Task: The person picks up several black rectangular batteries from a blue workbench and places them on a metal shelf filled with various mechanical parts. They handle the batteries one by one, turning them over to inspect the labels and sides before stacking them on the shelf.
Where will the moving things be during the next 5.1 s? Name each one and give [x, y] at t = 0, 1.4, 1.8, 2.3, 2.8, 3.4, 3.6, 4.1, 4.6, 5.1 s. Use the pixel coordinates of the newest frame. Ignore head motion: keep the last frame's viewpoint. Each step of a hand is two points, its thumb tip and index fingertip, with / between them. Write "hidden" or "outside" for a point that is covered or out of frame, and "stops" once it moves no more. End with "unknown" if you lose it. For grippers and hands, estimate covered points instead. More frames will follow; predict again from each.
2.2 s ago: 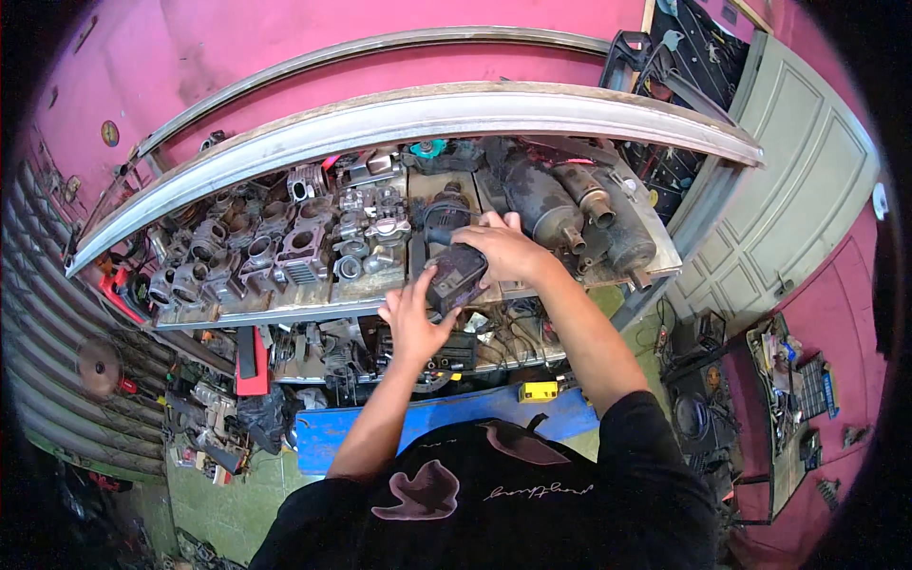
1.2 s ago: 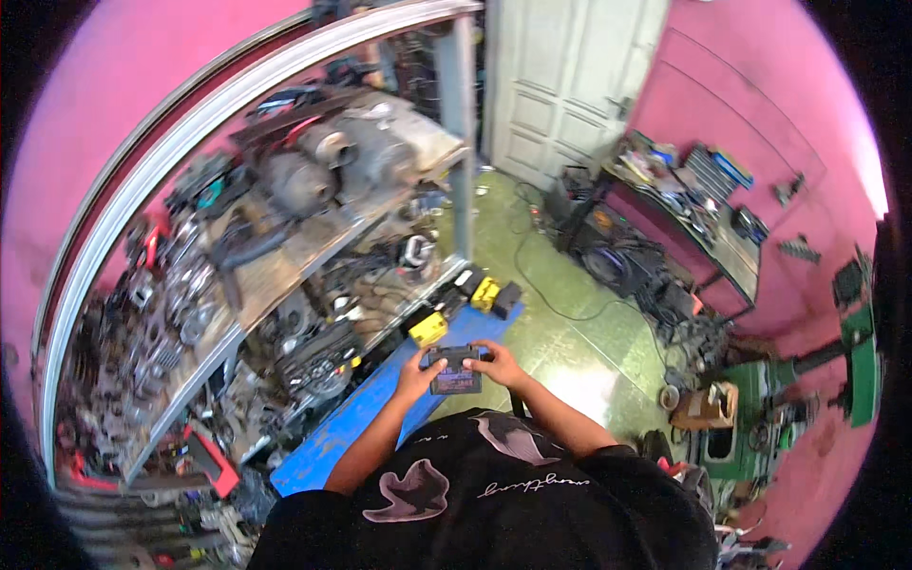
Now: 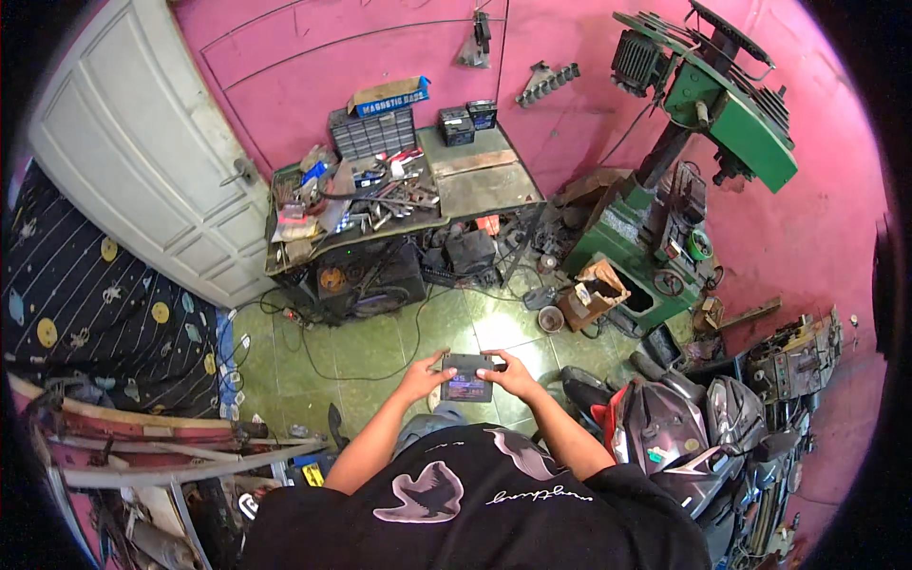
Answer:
black battery with purple label: [467, 378] [462, 150] [462, 153] [468, 154] [468, 154] [468, 154] [468, 154] [459, 148] [454, 137] [455, 136]
black battery with white sticker: [459, 131] [459, 131] [459, 131] [454, 136] [476, 136] [483, 132] stops
left hand: [454, 373]/[447, 349] [456, 171]/[444, 150] [458, 172]/[441, 153] [455, 141]/[445, 144] [479, 145]/[463, 146] [479, 141]/[465, 136] [470, 145]/[452, 126] [454, 167]/[441, 149] [447, 155]/[435, 138] [448, 153]/[437, 138]
right hand: [477, 375]/[481, 355] [476, 163]/[472, 145] [474, 163]/[470, 146] [466, 142]/[467, 135] [487, 143]/[488, 132] [495, 140]/[497, 126] [487, 153]/[480, 127] [478, 156]/[464, 141] [470, 144]/[460, 135] [469, 139]/[461, 131]

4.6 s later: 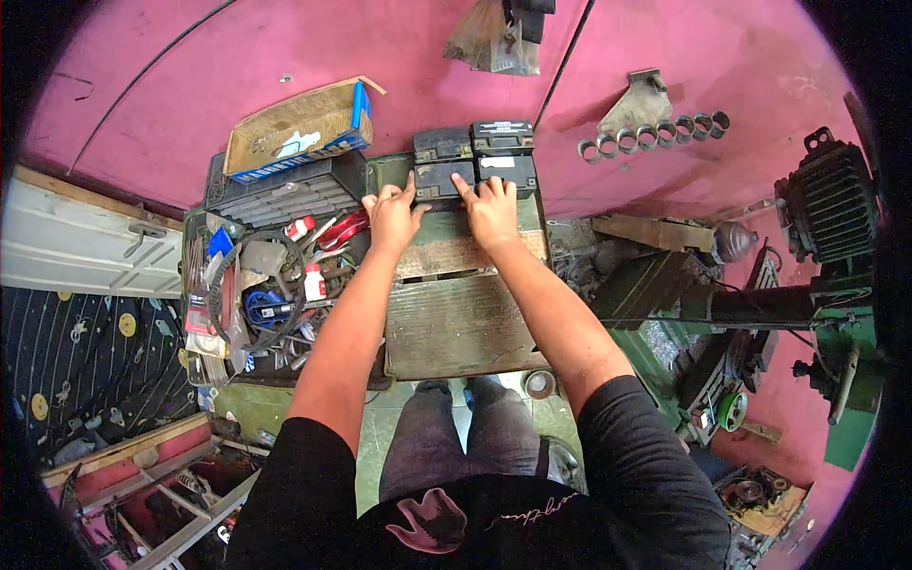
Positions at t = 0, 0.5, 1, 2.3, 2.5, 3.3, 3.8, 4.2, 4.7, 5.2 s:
right hand: [470, 199]/[456, 176] [471, 190]/[460, 169] [476, 207]/[464, 174] [509, 427]/[507, 413] [481, 427]/[479, 414] [359, 503]/[352, 497] [323, 509]/[315, 503] [292, 521]/[276, 520] [290, 518]/[275, 518] [274, 532]/[255, 531]

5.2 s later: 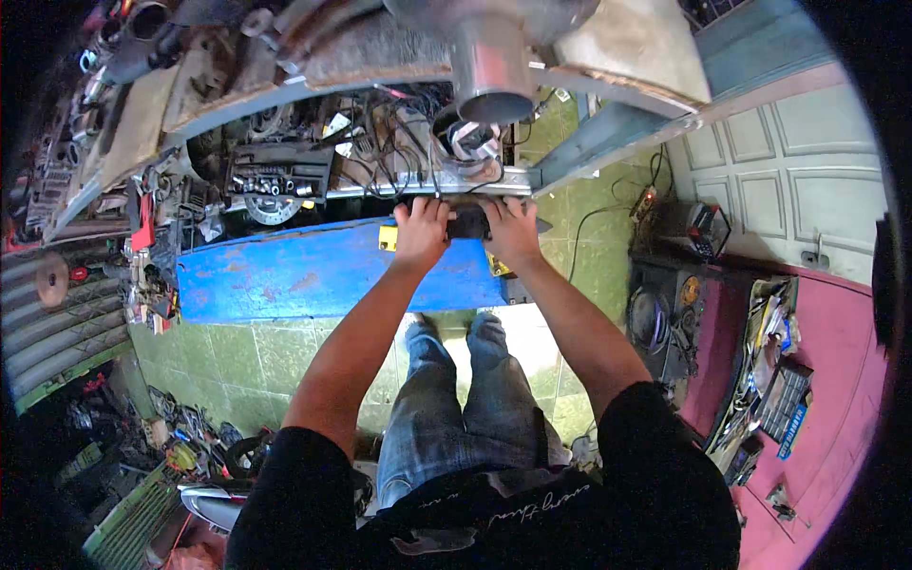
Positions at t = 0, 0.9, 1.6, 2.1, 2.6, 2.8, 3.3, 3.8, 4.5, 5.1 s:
black battery with yellow label: [466, 219] [188, 368] [82, 322] [83, 209] [118, 112] [135, 104] [132, 118] [132, 115] [136, 103] [127, 108]
dirty brown rag: [217, 64] [217, 64] [217, 64] [217, 64] [217, 64] [217, 64] [285, 57] [222, 58] [156, 129] [137, 126]
left hand: [445, 241]/[446, 210] [216, 363]/[155, 307] [126, 328]/[57, 279] [117, 234]/[74, 181] [131, 134]/[122, 75] [140, 134]/[129, 75] [142, 141]/[129, 101] [124, 113]/[134, 98] [133, 109]/[143, 99] [126, 118]/[136, 103]
right hand: [486, 242]/[483, 202] [289, 355]/[213, 293] [170, 296]/[78, 240] [149, 202]/[93, 144] [155, 117]/[148, 42] [165, 102]/[153, 26] [268, 101]/[265, 55] [211, 97]/[188, 69] [158, 143]/[137, 137] [149, 135]/[125, 127]

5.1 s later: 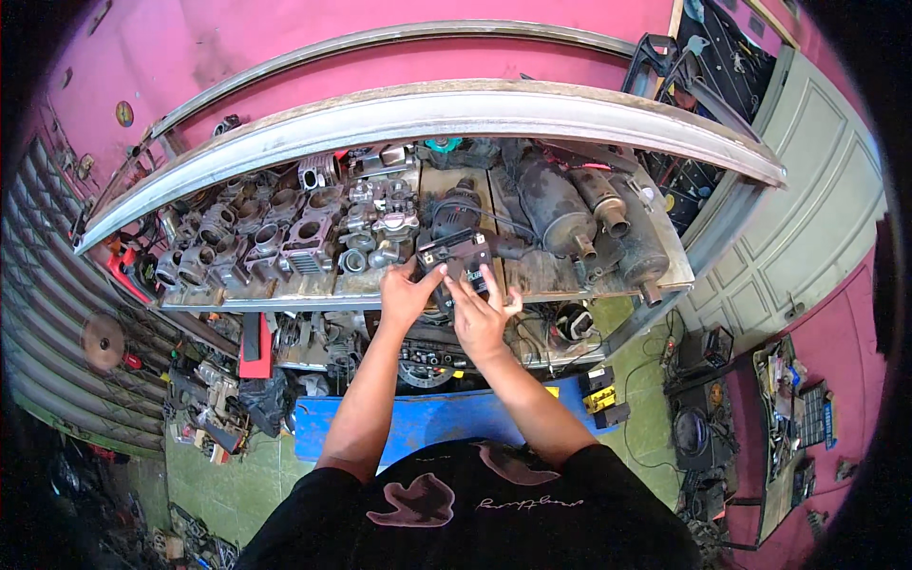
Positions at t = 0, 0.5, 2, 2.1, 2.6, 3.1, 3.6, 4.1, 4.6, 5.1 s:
black battery with yellow label: [457, 265] [454, 267] [459, 273] [456, 269] [453, 269] [451, 276] [444, 277] [448, 278] [455, 271] [455, 279]
dirty brown rag: [456, 279] [457, 289] [534, 272] [534, 272] [535, 269] [460, 256] [447, 257] [458, 252] [546, 271] [549, 272]
left hand: [444, 269]/[430, 261] [439, 271]/[423, 262] [456, 323]/[436, 257] [453, 313]/[432, 247] [444, 307]/[424, 238] [449, 311]/[427, 243] [450, 306]/[425, 240] [448, 309]/[425, 238] [447, 310]/[426, 240] [448, 321]/[430, 246]
right hand: [465, 290]/[454, 276] [474, 300]/[462, 288] [448, 301]/[485, 280] [444, 295]/[481, 271] [540, 278]/[544, 260] [477, 272]/[471, 259] [456, 271]/[444, 258] [474, 262]/[465, 247] [549, 270]/[550, 265] [482, 301]/[470, 227]

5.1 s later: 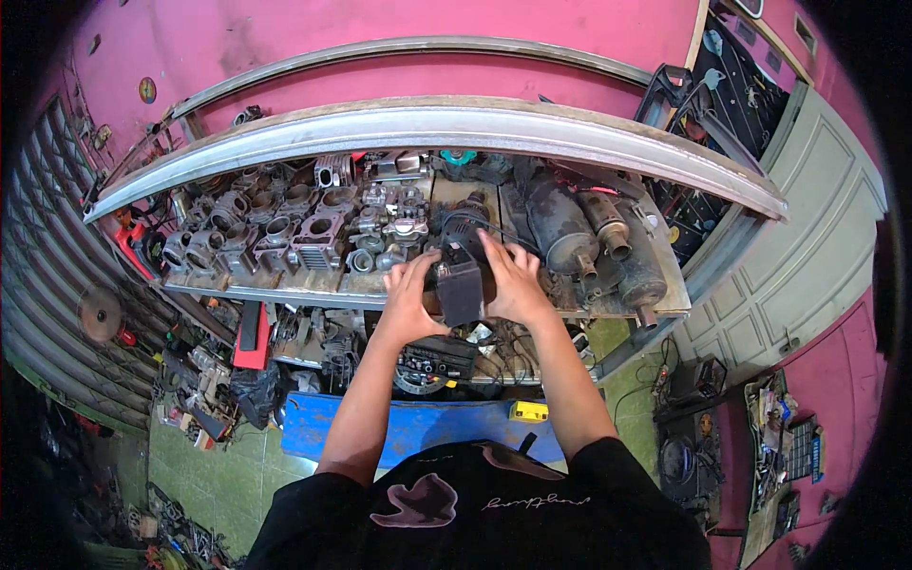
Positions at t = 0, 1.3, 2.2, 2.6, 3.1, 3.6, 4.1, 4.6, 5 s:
dirty brown rag: [550, 289] [536, 289] [461, 306] [475, 308] [539, 284] [556, 289] [529, 292] [495, 285] [476, 293]
right hand: [483, 312]/[479, 239] [544, 295]/[550, 279] [462, 319]/[448, 306] [484, 317]/[471, 304] [506, 310]/[516, 263] [478, 323]/[469, 263] [512, 303]/[532, 264] [500, 301]/[497, 275] [474, 311]/[458, 291]

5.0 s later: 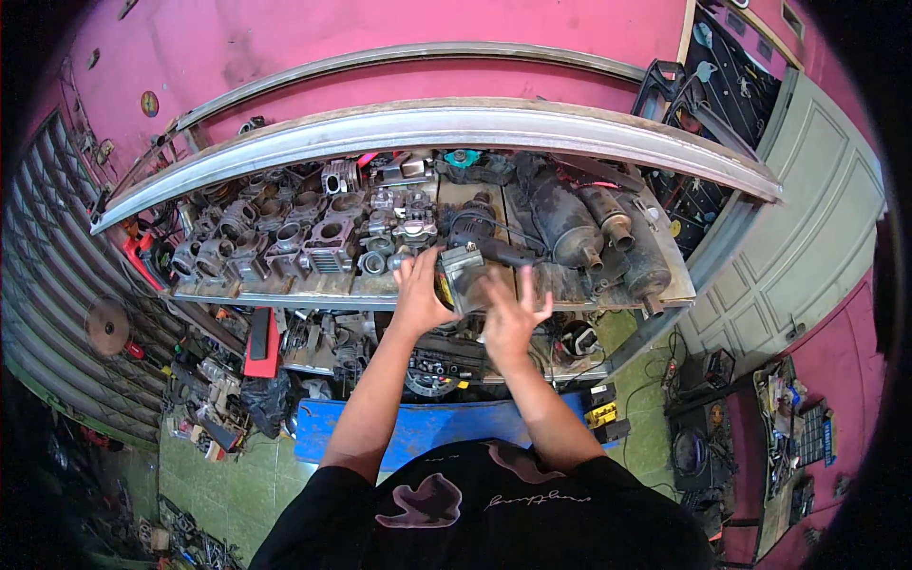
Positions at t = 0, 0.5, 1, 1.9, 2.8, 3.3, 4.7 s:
black battery with yellow label: [460, 278] [461, 270] [458, 263] [470, 268] [475, 274] [489, 318] [488, 304]
dirty brown rag: [486, 288] [507, 277] [481, 257] [479, 314] [506, 300] [543, 283] [532, 290]
left hand: [456, 296]/[437, 246] [473, 304]/[433, 244] [478, 284]/[449, 256] [472, 280]/[443, 255] [478, 310]/[454, 258] [454, 340]/[487, 321] [466, 335]/[474, 289]
right hand: [484, 307]/[468, 288] [500, 298]/[503, 302] [491, 279]/[488, 257] [480, 326]/[473, 310] [514, 280]/[522, 287] [489, 362]/[486, 300] [540, 289]/[542, 273]

